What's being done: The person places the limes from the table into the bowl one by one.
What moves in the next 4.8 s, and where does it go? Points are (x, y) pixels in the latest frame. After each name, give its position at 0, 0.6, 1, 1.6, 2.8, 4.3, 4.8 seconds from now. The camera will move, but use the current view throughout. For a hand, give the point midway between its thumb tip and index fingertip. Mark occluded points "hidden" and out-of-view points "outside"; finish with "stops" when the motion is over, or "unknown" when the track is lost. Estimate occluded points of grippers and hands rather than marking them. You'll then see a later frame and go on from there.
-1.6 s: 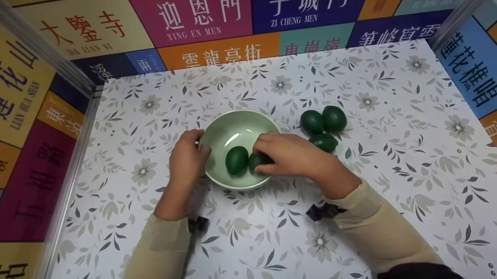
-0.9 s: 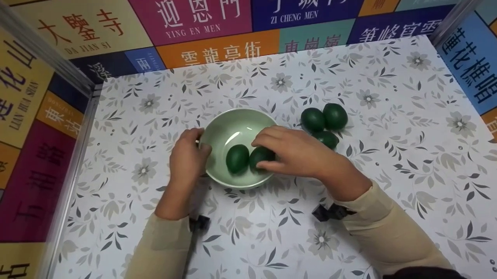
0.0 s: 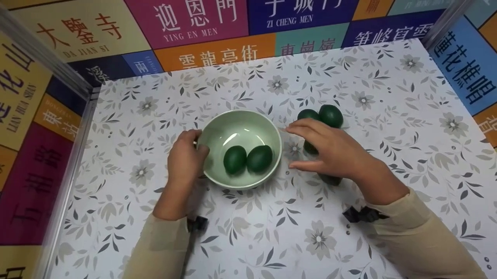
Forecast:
right hand: (292, 146) (308, 146) (316, 149) (320, 154) (320, 170) stops

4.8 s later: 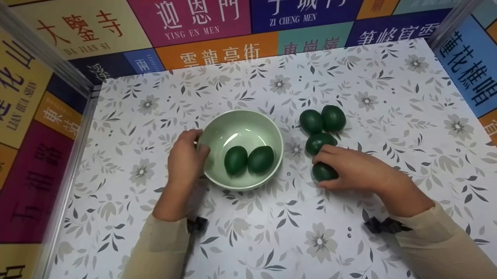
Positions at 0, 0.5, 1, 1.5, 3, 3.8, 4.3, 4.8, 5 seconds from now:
green lime: (325, 173) (324, 172) (323, 171) (322, 171) (315, 161) (302, 156) (292, 155) (284, 156) (281, 156)
right hand: (321, 173) (320, 172) (319, 171) (318, 170) (310, 162) (298, 156) (289, 154) (281, 154) (278, 153)

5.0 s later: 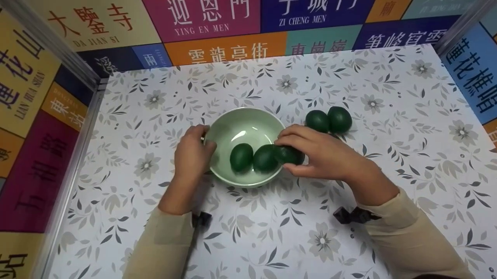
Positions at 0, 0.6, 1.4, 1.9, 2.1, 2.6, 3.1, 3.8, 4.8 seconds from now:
green lime: (266, 158) (266, 158) hidden hidden hidden (266, 146) stops
green lime: (289, 154) (282, 154) (270, 160) (263, 165) (261, 167) (260, 168) (257, 170) (250, 170) (250, 170)
green lime: (241, 157) (241, 157) (241, 157) (241, 157) (241, 157) (241, 157) (237, 156) (234, 147) (227, 149)
right hand: (285, 152) (279, 153) (268, 158) (263, 164) (262, 167) (261, 166) (262, 163) stops

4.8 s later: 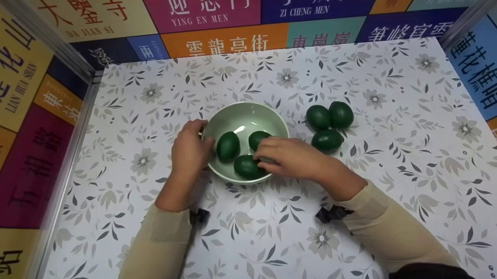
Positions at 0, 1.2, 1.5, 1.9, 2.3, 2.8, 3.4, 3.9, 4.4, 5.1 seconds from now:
right hand: (263, 159) (268, 155) (275, 150) (288, 146) (304, 142) (312, 142) (319, 139) (323, 139) stops

